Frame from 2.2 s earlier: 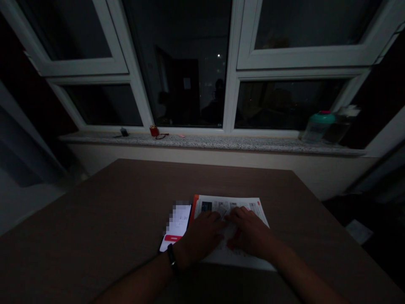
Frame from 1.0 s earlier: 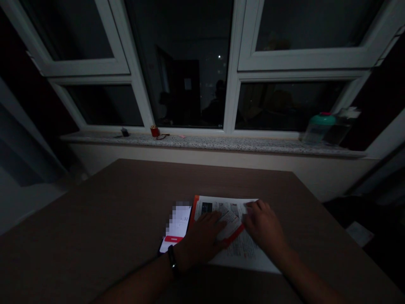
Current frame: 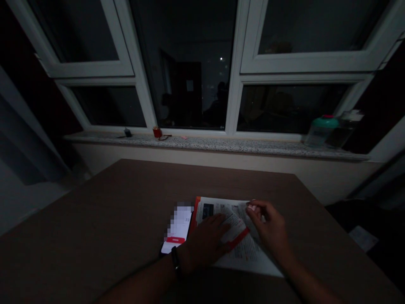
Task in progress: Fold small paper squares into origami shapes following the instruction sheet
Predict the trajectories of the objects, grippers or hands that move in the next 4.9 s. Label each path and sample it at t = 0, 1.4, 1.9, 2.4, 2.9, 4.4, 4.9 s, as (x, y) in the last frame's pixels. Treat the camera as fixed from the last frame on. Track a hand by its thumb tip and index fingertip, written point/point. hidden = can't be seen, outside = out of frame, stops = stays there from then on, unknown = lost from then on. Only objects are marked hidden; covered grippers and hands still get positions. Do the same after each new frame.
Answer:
printed origami paper with red edge: (234, 227) (227, 230) (227, 230) (229, 237) (229, 238) (232, 238) (232, 237)
left hand: (231, 249)/(234, 227) (222, 237)/(232, 226) (224, 244)/(233, 226) (229, 249)/(234, 229) stops
right hand: (249, 209)/(249, 206) (230, 246)/(233, 241) (229, 247)/(233, 243) (232, 228)/(236, 230) (233, 231)/(235, 231) (237, 222)/(240, 224) (236, 223)/(240, 225)

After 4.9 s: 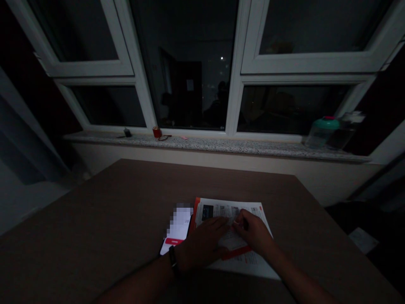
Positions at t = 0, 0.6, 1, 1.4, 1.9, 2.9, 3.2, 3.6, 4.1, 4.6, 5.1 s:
left hand: (227, 253)/(235, 227) (228, 254)/(236, 228) (228, 253)/(236, 227) (228, 254)/(236, 227) (228, 255)/(236, 228) (227, 255)/(236, 227) (228, 255)/(237, 227) (228, 253)/(237, 228) (230, 260)/(236, 234) (228, 256)/(237, 235) (226, 252)/(236, 238)
right hand: (236, 224)/(240, 226) (236, 224)/(239, 226) (236, 225)/(239, 227) (236, 224)/(239, 226) (236, 225)/(239, 226) (236, 225)/(239, 226) (235, 227)/(238, 227) (235, 225)/(239, 226) (241, 219)/(245, 222) stops

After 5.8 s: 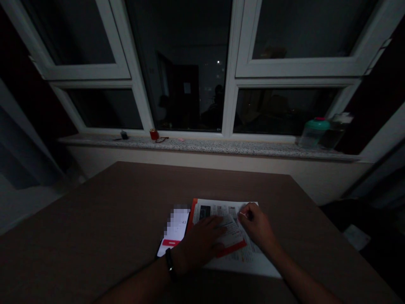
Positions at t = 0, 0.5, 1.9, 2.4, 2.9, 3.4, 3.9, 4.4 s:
left hand: (222, 248)/(229, 232) (226, 249)/(227, 225) (224, 247)/(229, 227) (225, 248)/(227, 221) (225, 247)/(228, 223) (227, 250)/(228, 237) (225, 251)/(230, 241) (225, 252)/(231, 242)
right hand: (242, 214)/(244, 216) (245, 218)/(242, 218) (233, 230)/(227, 232) (233, 236)/(225, 233) (233, 236)/(225, 235) (234, 237)/(224, 234) (234, 237)/(225, 235) (235, 233)/(225, 224)

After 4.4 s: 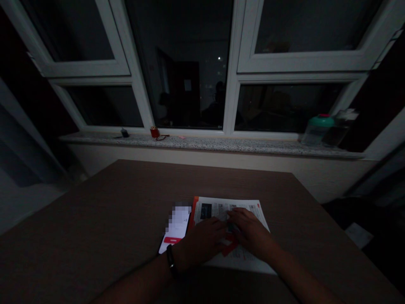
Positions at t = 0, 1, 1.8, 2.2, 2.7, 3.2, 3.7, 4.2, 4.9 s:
left hand: (227, 249)/(232, 239) (227, 248)/(233, 241) (227, 249)/(233, 239) (228, 250)/(232, 236) (226, 248)/(233, 238) (226, 248)/(233, 237) (222, 244)/(231, 233) stops
right hand: (237, 230)/(226, 222) (237, 231)/(226, 221) (236, 233)/(225, 223) (236, 234)/(225, 224) (236, 234)/(225, 224) (236, 231)/(226, 224) (233, 231)/(223, 222) (234, 232)/(229, 230) (237, 231)/(229, 230)

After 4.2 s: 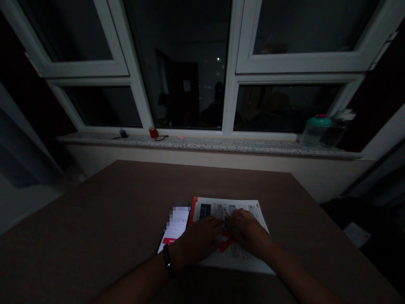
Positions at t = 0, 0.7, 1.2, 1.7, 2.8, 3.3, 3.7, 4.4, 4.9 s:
left hand: (221, 245)/(229, 234) (219, 244)/(229, 234) (221, 243)/(229, 236) (220, 243)/(230, 236) (220, 242)/(234, 233) (231, 247)/(237, 236) (230, 247)/(236, 236) stops
right hand: (233, 232)/(227, 230) (236, 232)/(228, 230) (242, 239)/(231, 240) (243, 223)/(236, 221) (233, 224)/(233, 223) (233, 227)/(237, 228) (233, 234)/(238, 233) (236, 232)/(237, 231) (235, 221)/(237, 220)

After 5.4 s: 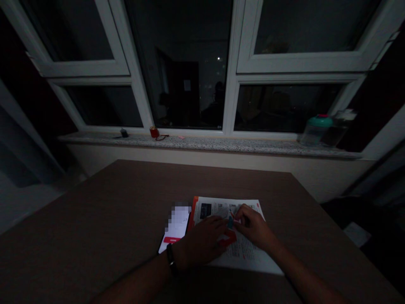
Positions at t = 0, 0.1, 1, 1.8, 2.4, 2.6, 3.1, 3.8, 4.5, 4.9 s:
left hand: (226, 250)/(235, 233) (222, 249)/(236, 232) (222, 247)/(227, 242) (224, 245)/(225, 242) (224, 244)/(234, 235) (225, 245)/(236, 235) (225, 244)/(235, 237) (225, 245)/(236, 236) (224, 245)/(230, 242) (225, 246)/(230, 243)

